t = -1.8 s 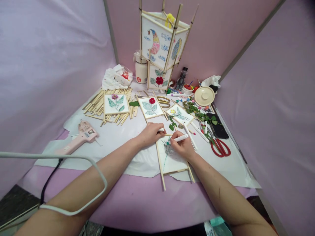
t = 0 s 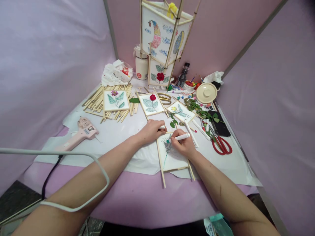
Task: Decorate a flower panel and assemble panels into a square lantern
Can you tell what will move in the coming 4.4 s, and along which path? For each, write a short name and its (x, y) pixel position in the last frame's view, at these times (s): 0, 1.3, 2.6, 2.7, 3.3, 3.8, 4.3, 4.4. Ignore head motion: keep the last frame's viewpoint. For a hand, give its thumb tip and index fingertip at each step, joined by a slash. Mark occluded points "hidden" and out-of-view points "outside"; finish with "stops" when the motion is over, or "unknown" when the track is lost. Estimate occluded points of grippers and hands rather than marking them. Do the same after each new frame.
white marker with green tip: (180, 138) (179, 138) (183, 140) (187, 137) (197, 138) (185, 142) stops
right hand: (172, 138)/(174, 141) (171, 139)/(173, 142) (174, 140)/(178, 144) (179, 136)/(181, 140) (188, 136)/(186, 138) (178, 141)/(179, 143) stops

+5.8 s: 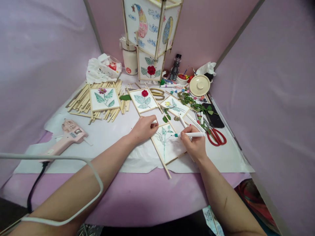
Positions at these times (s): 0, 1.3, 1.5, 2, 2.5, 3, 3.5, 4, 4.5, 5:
white marker with green tip: (190, 134) (180, 141) (180, 140) (180, 140) (181, 139) (194, 135) (188, 144) (195, 139) (185, 140) (184, 143)
small white marker cap: (155, 121) (156, 124) (156, 124) (156, 124) (156, 124) (156, 124) (155, 124) (159, 132) stops
left hand: (157, 126)/(158, 127) (155, 128)/(158, 126) (155, 128)/(158, 126) (154, 128)/(158, 127) (154, 128)/(158, 127) (154, 128)/(158, 127) (152, 127)/(155, 129) (158, 136)/(164, 132) stops
right hand: (183, 133)/(184, 137) (174, 139)/(174, 142) (174, 139)/(174, 141) (174, 139)/(175, 142) (174, 138)/(175, 141) (188, 132)/(187, 130) (185, 145)/(181, 139) (188, 137)/(185, 128) (176, 140)/(176, 141) (177, 140)/(177, 144)

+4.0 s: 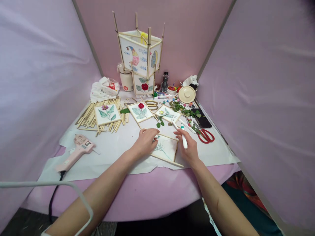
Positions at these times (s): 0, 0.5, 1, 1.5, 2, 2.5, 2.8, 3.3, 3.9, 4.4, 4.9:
white marker with green tip: (184, 138) (177, 140) (177, 142) (176, 142) (175, 141) (175, 141) (176, 140) (174, 139) (181, 140) (176, 142) (176, 142)
right hand: (179, 137)/(176, 130) (170, 141)/(170, 142) (171, 141)/(172, 145) (169, 142)/(171, 145) (169, 141)/(170, 144) (169, 140)/(170, 143) (169, 139)/(170, 142) (169, 138)/(170, 141) (175, 138)/(176, 142) (170, 141)/(171, 145) (170, 141)/(171, 145)

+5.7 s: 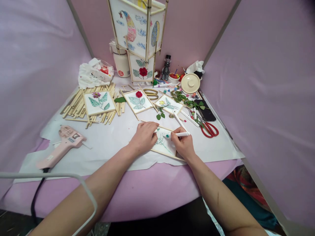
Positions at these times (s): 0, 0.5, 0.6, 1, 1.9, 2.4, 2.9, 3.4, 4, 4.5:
white marker with green tip: (179, 134) (179, 133) (180, 133) (185, 134) (180, 136) (181, 134) (182, 133) (184, 132) (180, 138) (180, 138)
right hand: (172, 133)/(174, 137) (173, 132)/(174, 136) (174, 131)/(175, 136) (179, 132)/(180, 137) (172, 135)/(174, 139) (174, 132)/(176, 137) (176, 131)/(178, 136) (178, 130)/(180, 135) (173, 137)/(175, 141) (172, 137)/(175, 141)

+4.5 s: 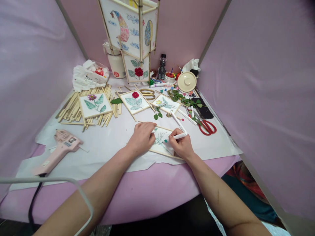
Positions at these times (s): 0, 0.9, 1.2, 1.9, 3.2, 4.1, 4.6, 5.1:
bamboo-framed panel with green leafy stem drawing: (162, 142) (162, 141) (162, 141) (162, 141) (162, 141) (161, 141) (155, 138) (154, 139)
white marker with green tip: (177, 137) (178, 133) (178, 137) (179, 135) (185, 129) (185, 144) (179, 142) (165, 108)
small white marker cap: hidden hidden hidden hidden (147, 129) (129, 121) (131, 120) (137, 123)
left hand: (152, 134)/(156, 134) (152, 134)/(156, 135) (152, 134)/(156, 134) (152, 134)/(156, 134) (149, 129)/(150, 131) (136, 122)/(137, 121) (136, 123)/(136, 121) (135, 129)/(140, 122)
right hand: (170, 137)/(173, 141) (172, 132)/(174, 137) (171, 136)/(174, 141) (173, 135)/(175, 140) (180, 127)/(177, 122) (181, 145)/(179, 139) (175, 143)/(172, 136) (163, 112)/(161, 105)

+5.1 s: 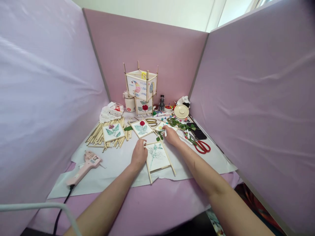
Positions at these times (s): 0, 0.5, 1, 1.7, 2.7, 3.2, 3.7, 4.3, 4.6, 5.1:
bamboo-framed panel with green leafy stem drawing: (157, 157) (157, 157) (159, 156) (158, 157) (157, 156) (157, 156) (159, 153) (146, 139) (145, 141) (152, 156)
white marker with green tip: (165, 131) (166, 127) (172, 145) (172, 146) (177, 141) (173, 143) (172, 143) (176, 141) stops
small white marker cap: (144, 144) (144, 143) (145, 141) hidden (136, 139) (139, 141) (137, 143) (134, 141) (133, 140) (130, 138)
left hand: (143, 148)/(147, 143) (143, 148)/(147, 143) (148, 142)/(150, 141) (151, 143)/(153, 141) (142, 141)/(139, 140) (144, 143)/(140, 141) (147, 144)/(141, 142) (133, 137)/(129, 135) (130, 136)/(128, 133) (138, 138)/(134, 137)
right hand: (164, 134)/(162, 129) (167, 129)/(165, 124) (168, 144)/(165, 141) (172, 143)/(170, 145) (174, 140)/(173, 138) (171, 144)/(169, 139) (169, 147)/(167, 139) (171, 142)/(173, 136) stops

